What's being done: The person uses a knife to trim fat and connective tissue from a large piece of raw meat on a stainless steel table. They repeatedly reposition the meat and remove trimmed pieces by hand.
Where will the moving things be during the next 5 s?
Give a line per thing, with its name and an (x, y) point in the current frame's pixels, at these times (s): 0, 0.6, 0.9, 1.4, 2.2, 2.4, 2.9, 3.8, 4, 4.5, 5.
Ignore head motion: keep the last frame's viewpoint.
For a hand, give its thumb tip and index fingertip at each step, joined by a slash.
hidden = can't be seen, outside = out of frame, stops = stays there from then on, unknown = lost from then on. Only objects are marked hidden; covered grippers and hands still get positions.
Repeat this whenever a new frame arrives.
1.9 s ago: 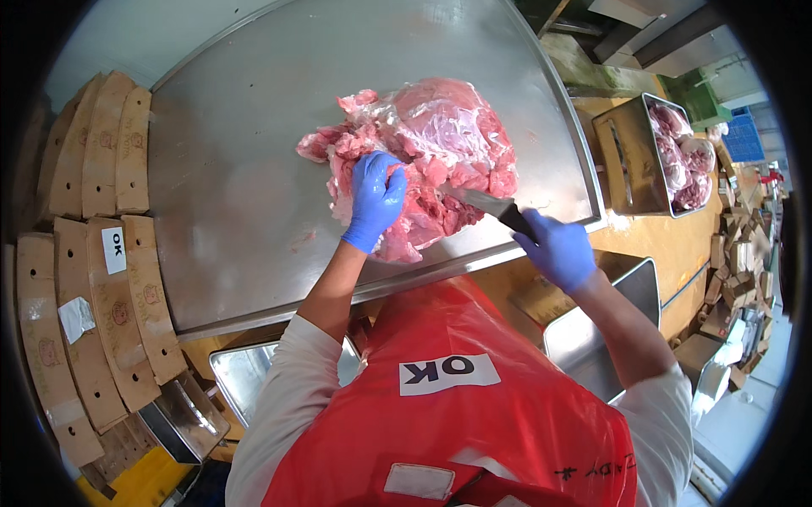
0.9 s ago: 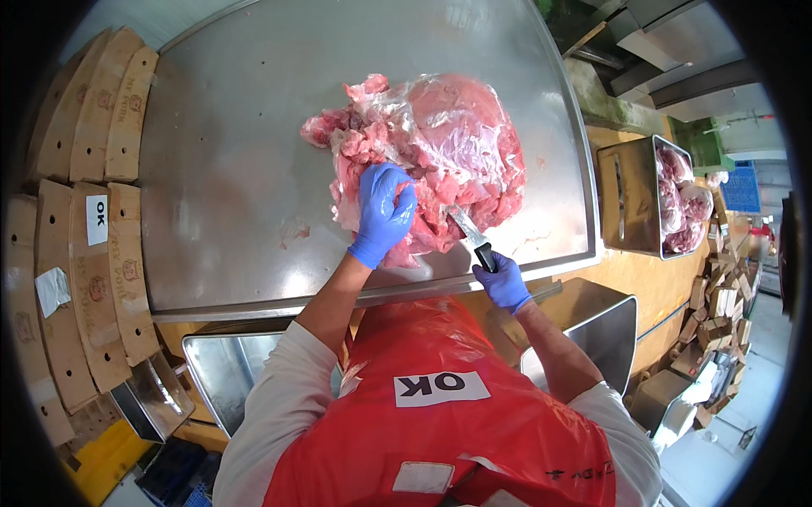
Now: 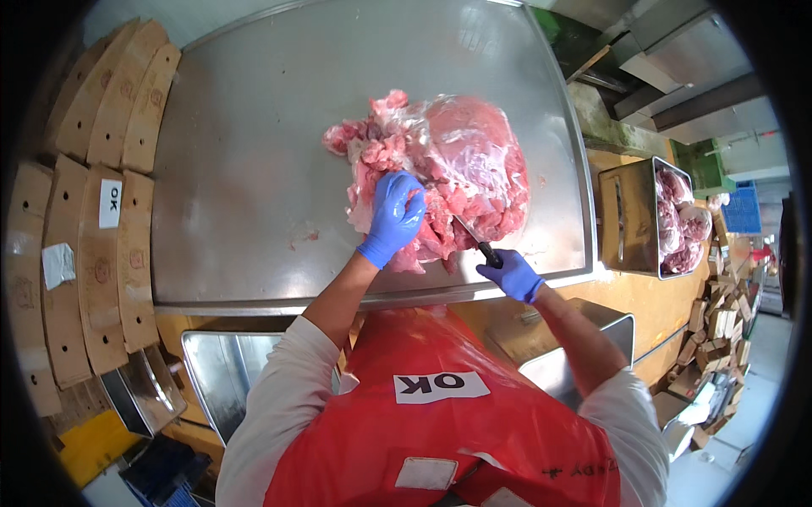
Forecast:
large piece of raw meat: (438, 177) (435, 177) (437, 179) (435, 179) (426, 187) (442, 190) (438, 190) (427, 213) (435, 212) (445, 210) (446, 208)
black-handled knife: (478, 241) (470, 247) (473, 243) (483, 249) (462, 173) (488, 205) (478, 225) (426, 177) (532, 181) (512, 213) (523, 229)
left hand: (417, 193)/(414, 192) (411, 194)/(412, 196) (410, 191)/(410, 190) (429, 197)/(418, 181) (423, 224)/(418, 209) (429, 239)/(426, 225) (421, 228)/(411, 220) (426, 249)/(405, 241) (440, 239)/(413, 184) (419, 235)/(413, 219) (407, 245)/(414, 228)
right hand: (477, 268)/(485, 268) (461, 264)/(469, 266) (469, 269)/(471, 269) (492, 277)/(498, 263) (487, 192)/(497, 181) (502, 231)/(504, 221) (498, 252)/(496, 226) (444, 163)/(456, 150) (585, 191)/(583, 187) (521, 234)/(519, 231) (453, 247)/(459, 216)

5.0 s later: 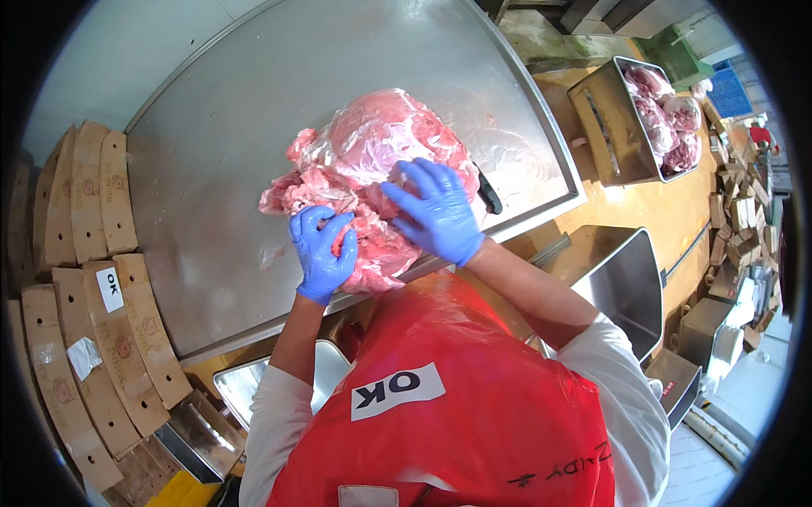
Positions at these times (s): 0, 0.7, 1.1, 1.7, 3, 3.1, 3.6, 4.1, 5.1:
large piece of raw meat: (378, 184) (367, 185) (360, 186) (370, 183) (375, 180) (375, 180) (376, 178) (377, 177) (371, 182)
left hand: (353, 232)/(351, 215) (344, 238)/(343, 223) (362, 237)/(361, 222) (356, 194)/(349, 185) (363, 176)/(350, 180) (360, 174)/(350, 178) (363, 171)/(357, 178) (367, 173)/(362, 184) (325, 204)/(321, 196)
right hand: (398, 219)/(387, 188) (395, 176)/(390, 159) (413, 142)/(408, 129) (404, 189)/(391, 140) (411, 183)/(409, 176) (411, 182)/(410, 177) (411, 183)/(415, 181) (402, 170)/(404, 184) (362, 196)/(364, 178)

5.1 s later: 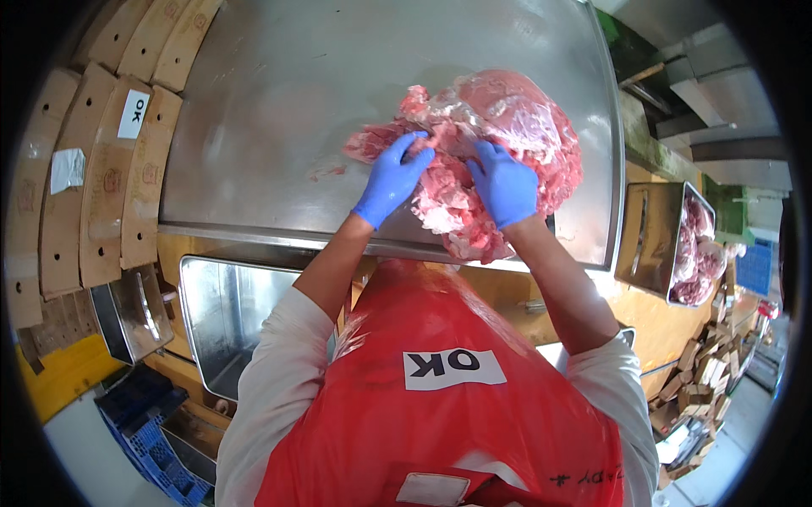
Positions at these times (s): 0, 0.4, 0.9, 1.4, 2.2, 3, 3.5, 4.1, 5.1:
pale strip of connective tissue: hidden hidden hidden hidden (402, 105) (421, 135) (431, 152) (428, 140) (401, 135)
left hand: (429, 152)/(424, 142) (389, 161)/(367, 136) (394, 171)/(370, 140) (426, 170)/(427, 159) (393, 85)/(407, 97) (448, 163)/(426, 152) (440, 154)/(434, 149) (439, 146)/(435, 155) (430, 115)/(428, 119)
right hand: (468, 165)/(479, 152) (484, 165)/(494, 160) (501, 161)/(502, 161) (513, 162)/(511, 164) (446, 187)/(468, 154) (467, 167)/(466, 168) (485, 166)/(487, 166) (470, 177)/(470, 171) (464, 166)/(465, 166)

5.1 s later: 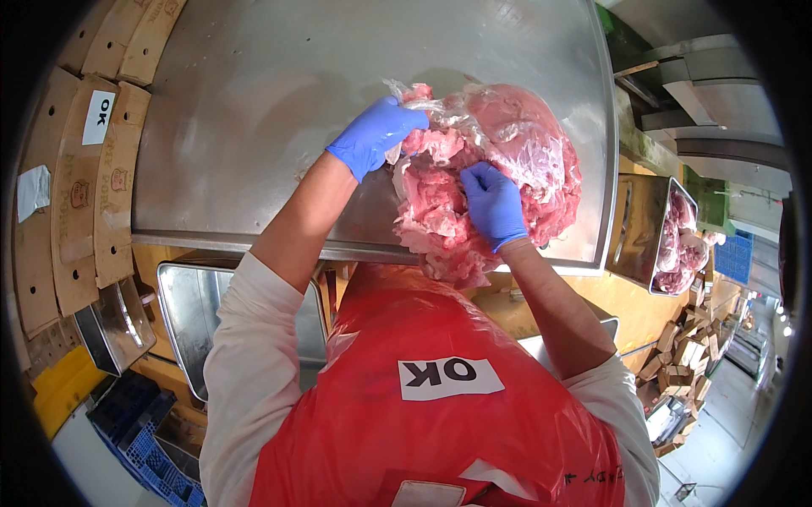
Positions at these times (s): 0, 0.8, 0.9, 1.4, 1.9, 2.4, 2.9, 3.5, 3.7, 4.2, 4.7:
large piece of raw meat: (482, 175) (482, 177) (481, 178) (485, 172) (479, 172) (485, 178) (487, 181) (486, 183) (495, 182) (498, 182) (483, 176)
pale strip of connective tissue: (395, 142) (397, 158) (402, 157) (385, 147) (366, 137) (347, 128) (260, 168) (262, 157) (262, 154) (323, 168) (323, 168)
small translucent scrap of membrane: (309, 167) (309, 167) (309, 167) (309, 167) (309, 167) (309, 167) (309, 167) (289, 153) hidden hidden hidden
left hand: (428, 121)/(425, 125) (418, 160)/(412, 166) (425, 177)/(413, 180) (435, 170)/(437, 165) (418, 178)/(424, 175) (364, 142)/(359, 150) (258, 143)/(262, 150) (285, 167)/(274, 159) (269, 161)/(243, 149) (456, 244)/(465, 206) (431, 224)/(435, 191)
right hand: (461, 176)/(461, 174) (459, 189)/(456, 163) (459, 191)/(455, 164) (462, 201)/(459, 170) (461, 247)/(467, 216) (497, 275)/(508, 239) (508, 264)/(516, 236) (506, 275)/(515, 244) (502, 277)/(513, 246) (560, 210)/(560, 210) (550, 159)/(545, 154)

